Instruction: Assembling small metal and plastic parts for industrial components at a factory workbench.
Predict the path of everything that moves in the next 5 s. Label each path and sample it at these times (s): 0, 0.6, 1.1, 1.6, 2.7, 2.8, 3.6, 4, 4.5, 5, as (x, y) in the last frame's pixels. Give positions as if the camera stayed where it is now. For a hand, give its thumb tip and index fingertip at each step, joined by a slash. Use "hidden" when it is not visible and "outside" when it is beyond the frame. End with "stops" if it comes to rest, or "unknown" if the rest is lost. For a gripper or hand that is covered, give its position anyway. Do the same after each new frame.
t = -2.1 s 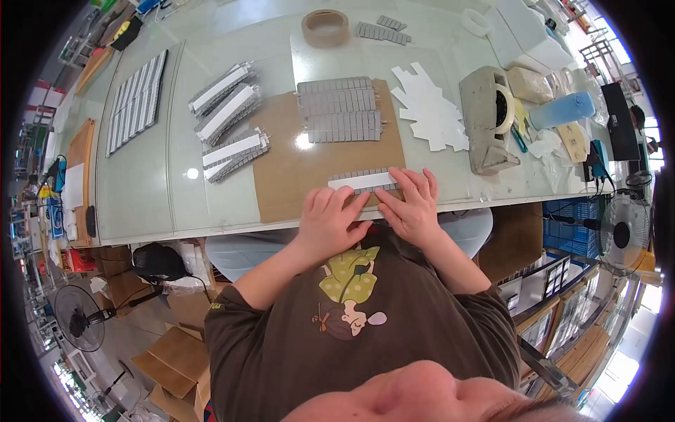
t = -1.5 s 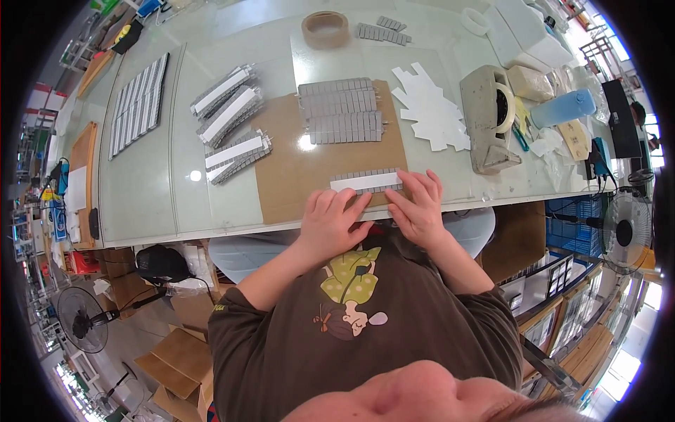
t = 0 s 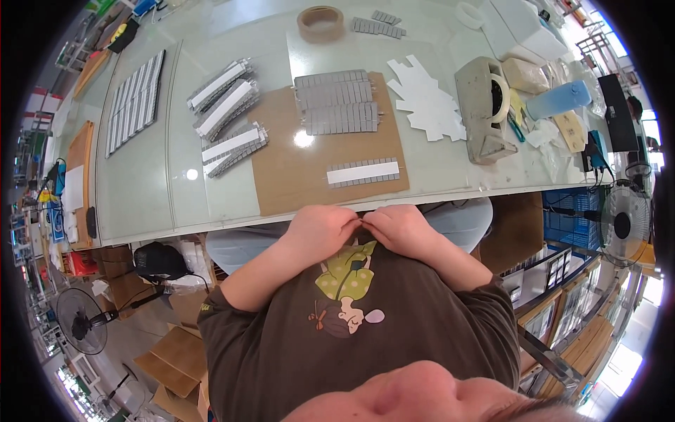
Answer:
left hand: (357, 231)/(353, 222) (359, 186)/(354, 185) (359, 179)/(347, 178) (356, 180)/(342, 178) (335, 215)/(329, 190) (335, 216)/(330, 192) (335, 218)/(325, 202) (336, 219)/(324, 202) (336, 219)/(332, 191) (340, 220)/(335, 186)
right hand: (370, 231)/(371, 224) (394, 177)/(398, 178) (393, 176)/(398, 172) (394, 194)/(398, 175) (505, 151)/(519, 146) (513, 147)/(524, 145) (508, 165)/(511, 164) (383, 201)/(374, 191) (361, 197)/(345, 188) (357, 203)/(353, 180)

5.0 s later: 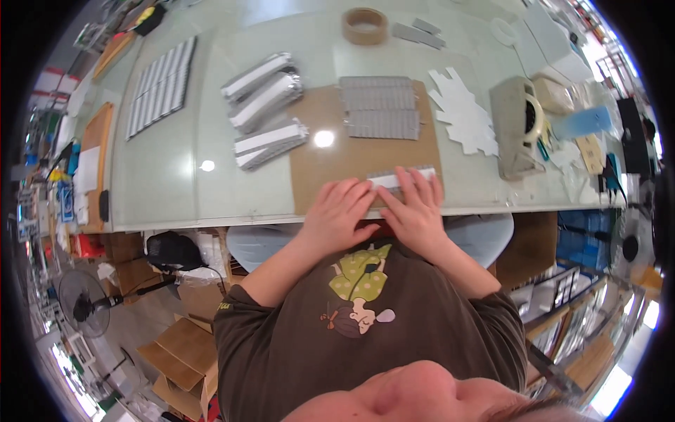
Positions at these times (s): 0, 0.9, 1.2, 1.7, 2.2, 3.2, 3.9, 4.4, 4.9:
grey segmented strip with white paper band: (401, 178) (278, 134) (271, 135) stops
grey segmented strip: (384, 123) (385, 124) (384, 125) (396, 179) stops
left hand: (373, 226)/(373, 192) (255, 152)/(263, 158) (256, 156)/(245, 169) (373, 208)/(369, 186) (366, 224)/(365, 199) (371, 218)/(370, 197) (372, 218)/(372, 198) (373, 219)/(373, 197) (370, 218)/(368, 201)
right hand: (392, 211)/(391, 187) (413, 144)/(414, 121) (411, 146)/(411, 125) (447, 177)/(456, 156) (449, 182)/(457, 161) (389, 212)/(389, 207) (390, 209)/(392, 205) (388, 211)/(390, 206) (382, 217)/(384, 212)

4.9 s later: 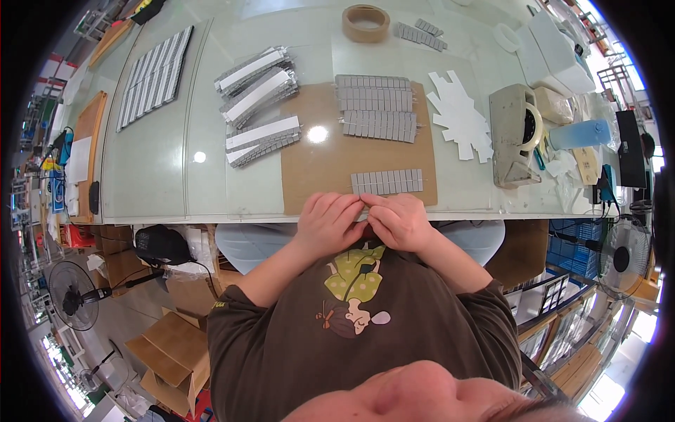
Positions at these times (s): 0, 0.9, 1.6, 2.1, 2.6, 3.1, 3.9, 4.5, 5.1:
left hand: (360, 220)/(359, 203) (362, 220)/(360, 199) (364, 220)/(364, 200) (366, 223)/(369, 199) (367, 227)/(373, 197) (366, 226)/(366, 201) (369, 226)/(372, 204) (381, 221)/(381, 200) (384, 221)/(383, 196)
right hand: (373, 220)/(375, 214) (377, 217)/(379, 212) (381, 212)/(383, 209) (385, 209)/(387, 207) (384, 209)/(386, 207) (385, 212)/(389, 209) (402, 209)/(405, 208) (398, 214)/(401, 211) (396, 214)/(399, 210)

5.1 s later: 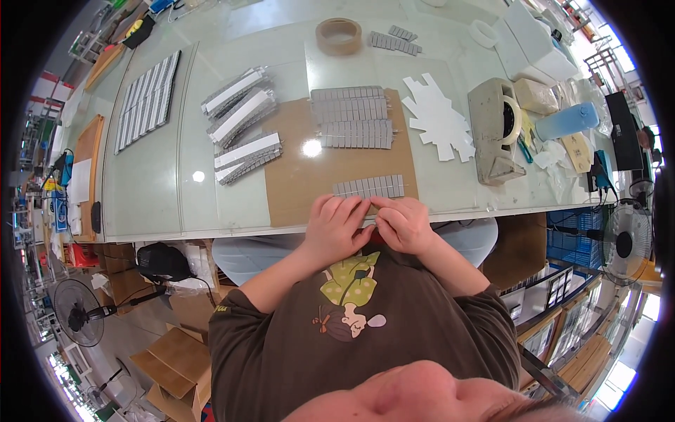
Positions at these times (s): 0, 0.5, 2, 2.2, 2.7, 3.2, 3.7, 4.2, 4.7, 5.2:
white paper strip: hidden hidden hidden hidden hidden (418, 231) (472, 251) (464, 244) (465, 245) (471, 252)
left hand: (369, 228)/(365, 203) (364, 228)/(362, 206) (373, 219)/(375, 198) (368, 217)/(370, 196) (364, 276)/(370, 259) outside outside outside outside (429, 411)/(467, 417)
right hand: (379, 220)/(382, 216) (378, 222)/(381, 217) (388, 212)/(391, 211) (385, 213)/(390, 212) (391, 210)/(395, 210) (421, 214)/(423, 215) (490, 239)/(488, 235) (482, 231)/(479, 230) (482, 231)/(479, 231) (488, 233)/(485, 233)

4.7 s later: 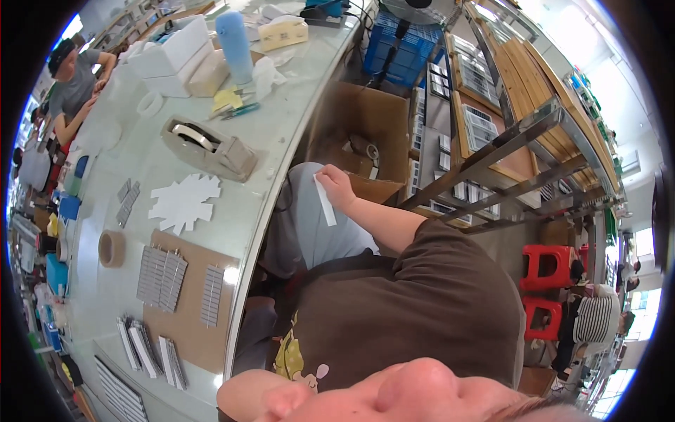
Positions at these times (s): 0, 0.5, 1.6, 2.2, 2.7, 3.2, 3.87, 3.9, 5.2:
white paper strip: (325, 200) (335, 196) (331, 187) (343, 161) (345, 166) (344, 180) (343, 179) (345, 180) (347, 174)
left hand: outside outside outside (273, 418)/outside (177, 364)/(154, 383) (162, 373)/(132, 380) (246, 416)/(201, 398) (247, 419)/(201, 402) unknown
right hand: (318, 177)/(317, 180) (323, 171)/(321, 174) (316, 168)/(319, 178) (327, 150)/(333, 159) (329, 154)/(334, 163) (323, 163)/(328, 172) (325, 163)/(328, 175) (326, 163)/(329, 176) (329, 159)/(331, 172)

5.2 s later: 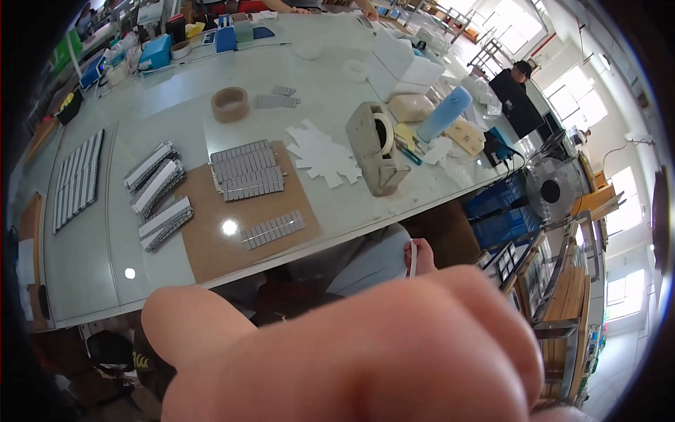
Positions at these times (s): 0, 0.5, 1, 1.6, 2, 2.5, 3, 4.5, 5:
white paper strip: (413, 260) (410, 263) (411, 264) (375, 263) hidden hidden hidden hidden hidden
left hand: outside/(497, 366) outside/(181, 415) (172, 403)/(264, 389) (292, 265)/(291, 255) (292, 262)/(290, 249) unknown
right hand: (412, 239)/(406, 248) (411, 240)/(404, 249) (413, 241)/(407, 249) (372, 244)/(371, 245) (308, 234)/(312, 233) (306, 232)/(308, 231) (304, 230)/(307, 229) unknown

